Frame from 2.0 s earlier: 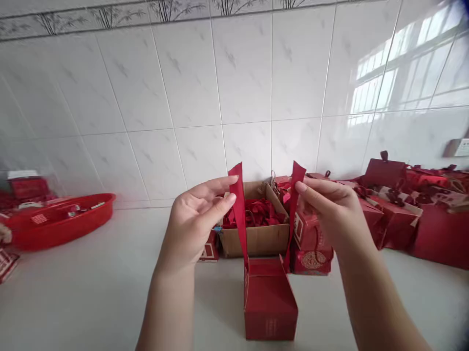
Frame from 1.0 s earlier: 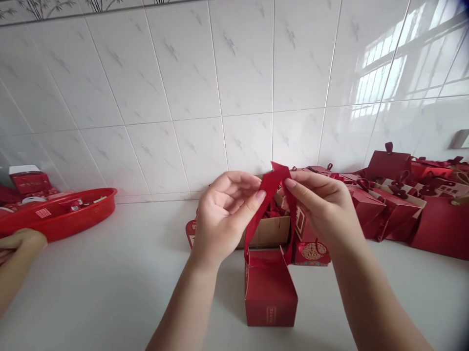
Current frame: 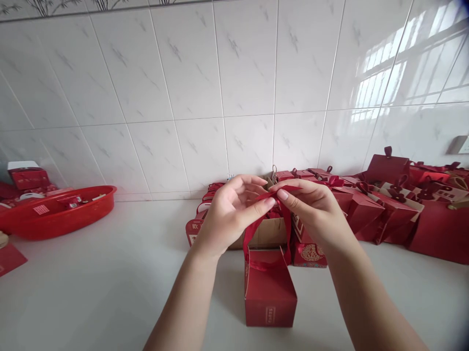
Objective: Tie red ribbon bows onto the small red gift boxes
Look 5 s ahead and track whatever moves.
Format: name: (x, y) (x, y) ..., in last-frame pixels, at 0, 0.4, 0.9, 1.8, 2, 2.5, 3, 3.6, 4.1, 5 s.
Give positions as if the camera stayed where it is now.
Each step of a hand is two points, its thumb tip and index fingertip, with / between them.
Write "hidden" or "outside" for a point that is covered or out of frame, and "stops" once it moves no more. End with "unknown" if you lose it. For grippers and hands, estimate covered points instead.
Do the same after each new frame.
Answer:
small red gift box with petal flaps: (270, 290) (270, 290) (270, 290) (270, 294) (270, 296) (272, 297) (272, 300) (274, 302) (275, 307) (275, 307)
red satin ribbon: (271, 204) (264, 212) (263, 205) (266, 258) (267, 263) (267, 261) (267, 267) (267, 267) (268, 268) (274, 270)
left hand: (274, 202)/(271, 190) (263, 198)/(262, 211) (265, 197)/(248, 224) (198, 292)/(199, 298) (221, 272)/(220, 273) (253, 266)/(244, 277) (254, 269)/(240, 275) (253, 270)/(238, 274) (243, 274)/(233, 287) (248, 205)/(243, 200)
right hand: (280, 194)/(271, 190) (283, 216)/(269, 216) (280, 205)/(265, 201) (356, 289)/(354, 293) (331, 273)/(325, 274) (288, 263)/(296, 283) (287, 264)/(308, 277) (295, 267)/(319, 278) (306, 286)/(310, 287) (313, 192)/(314, 175)

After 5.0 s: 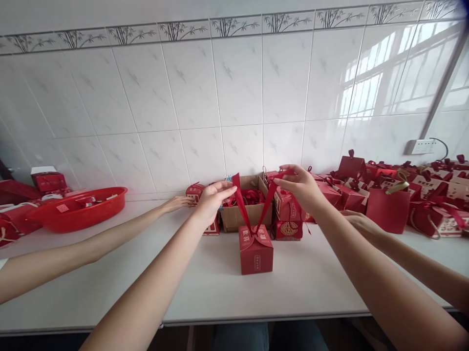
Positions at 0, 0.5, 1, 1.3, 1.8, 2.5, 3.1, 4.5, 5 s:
red satin ribbon: (254, 226) (254, 216) (256, 233) (252, 235) (248, 235) (248, 231) (252, 233) (259, 238) (259, 226)
left hand: (238, 189)/(235, 187) (246, 180)/(243, 183) (248, 236)/(243, 233) (248, 233)/(243, 236) (241, 234)/(237, 238) (247, 230)/(239, 234) (244, 233)/(237, 242) (230, 188)/(237, 196) (250, 176)/(267, 170)
right hand: (275, 179)/(280, 170) (260, 176)/(262, 160) (256, 233)/(255, 220) (246, 251)/(245, 237) (246, 250)/(243, 236) (246, 249)/(243, 232) (261, 233)/(266, 224) (288, 197)/(276, 202) (284, 189)/(272, 177)

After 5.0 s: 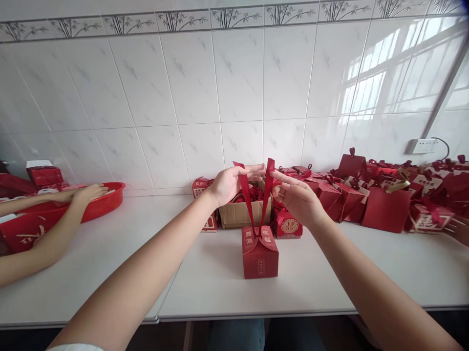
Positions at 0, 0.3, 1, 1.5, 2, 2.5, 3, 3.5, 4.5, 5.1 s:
red satin ribbon: (257, 222) (258, 220) (259, 235) (258, 234) (259, 235) (259, 235) (265, 227) (269, 224) (264, 223) (259, 230)
left hand: (249, 172)/(266, 166) (256, 171)/(278, 164) (228, 231)/(224, 230) (251, 225)/(241, 238) (253, 234)/(237, 238) (250, 234)/(240, 235) (263, 228)/(262, 229) (257, 226)/(259, 225) (258, 221)/(255, 228) (249, 231)/(241, 234)
right hand: (283, 185)/(271, 173) (290, 180)/(278, 171) (307, 217)/(326, 226) (265, 238)/(278, 238) (272, 235)/(285, 239) (279, 234)/(283, 236) (272, 230)/(282, 230) (286, 227)/(283, 229) (269, 223)/(267, 228) (262, 228)/(262, 235)

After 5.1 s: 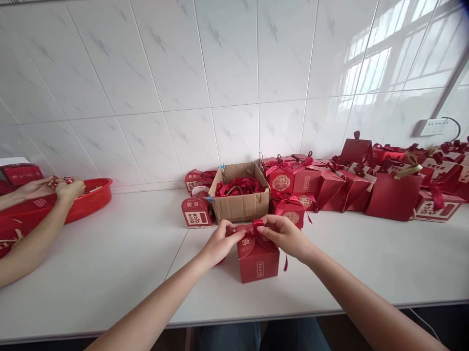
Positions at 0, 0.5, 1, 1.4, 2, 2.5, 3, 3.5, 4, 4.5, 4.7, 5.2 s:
small red gift box with petal flaps: (258, 255) (257, 255) (258, 256) (258, 258) (254, 262) (257, 267) (258, 263) (256, 260) (254, 263) (251, 266) (252, 267) (247, 266)
red satin ribbon: (254, 227) (247, 228) (247, 230) (252, 223) (246, 229) (247, 233) (246, 231) (251, 223) (250, 228) (247, 234) (244, 236) (248, 234)
left hand: (243, 228)/(235, 232) (233, 224)/(222, 236) (221, 224)/(219, 237) (262, 190)/(260, 200) (228, 228)/(238, 225) (235, 234)/(240, 238) (238, 223)/(239, 230) (260, 213)/(261, 212) (248, 220)/(247, 228) (247, 231)/(244, 233) (248, 239)/(244, 231) (241, 235)/(246, 230)
right hand: (257, 226)/(257, 233) (253, 225)/(255, 236) (255, 227)/(253, 236) (253, 232)/(248, 238) (252, 224)/(250, 237) (254, 227)/(249, 237) (253, 227)/(250, 237) (250, 230)/(253, 241) (248, 228)/(253, 243) (249, 227)/(259, 225) (247, 230)/(250, 232) (248, 238)/(246, 233)

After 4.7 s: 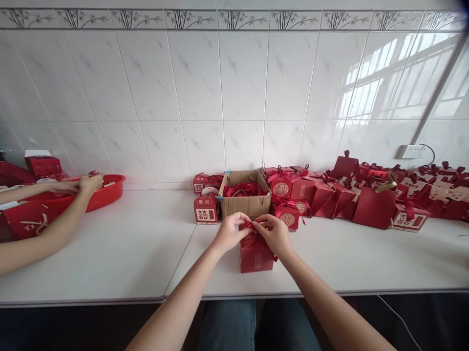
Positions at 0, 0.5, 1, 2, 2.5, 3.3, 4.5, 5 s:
left hand: (254, 229)/(251, 223) (248, 227)/(252, 222) (248, 227)/(252, 223) (247, 229)/(248, 229) (247, 229)/(249, 229) (243, 222)/(246, 226) (248, 227)/(240, 231) (249, 229)/(239, 235)
right hand: (253, 221)/(255, 224) (253, 229)/(251, 225) (254, 226)/(252, 231) (260, 229)/(257, 225) (251, 220)/(250, 212) (263, 238)/(241, 241) (264, 239)/(241, 247) (266, 239)/(242, 246)

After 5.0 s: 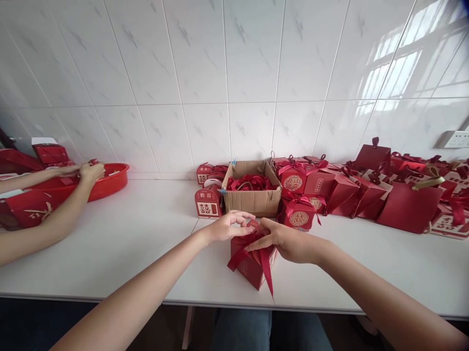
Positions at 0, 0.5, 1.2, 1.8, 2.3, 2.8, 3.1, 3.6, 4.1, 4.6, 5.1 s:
red satin ribbon: (251, 236) (256, 235) (260, 237) (263, 237) (261, 236) (261, 239) (261, 238) (260, 241) (256, 247) (255, 242) (261, 240)
left hand: (254, 231)/(243, 237) (255, 230)/(245, 235) (264, 230)/(259, 233) (267, 232)/(261, 233) (265, 237)/(257, 234) (265, 234)/(255, 232) (265, 234)/(255, 227) (257, 222)/(261, 232) (256, 228)/(253, 238) (255, 225)/(249, 238) (228, 256)/(231, 246)
right hand: (274, 243)/(246, 251) (280, 245)/(248, 252) (270, 238)/(271, 234) (271, 228)/(275, 231) (278, 230)/(283, 233) (275, 236)/(276, 235) (277, 238)/(284, 237) (271, 228)/(269, 230) (257, 243)/(259, 244) (259, 232)/(262, 237) (284, 287)/(291, 241)

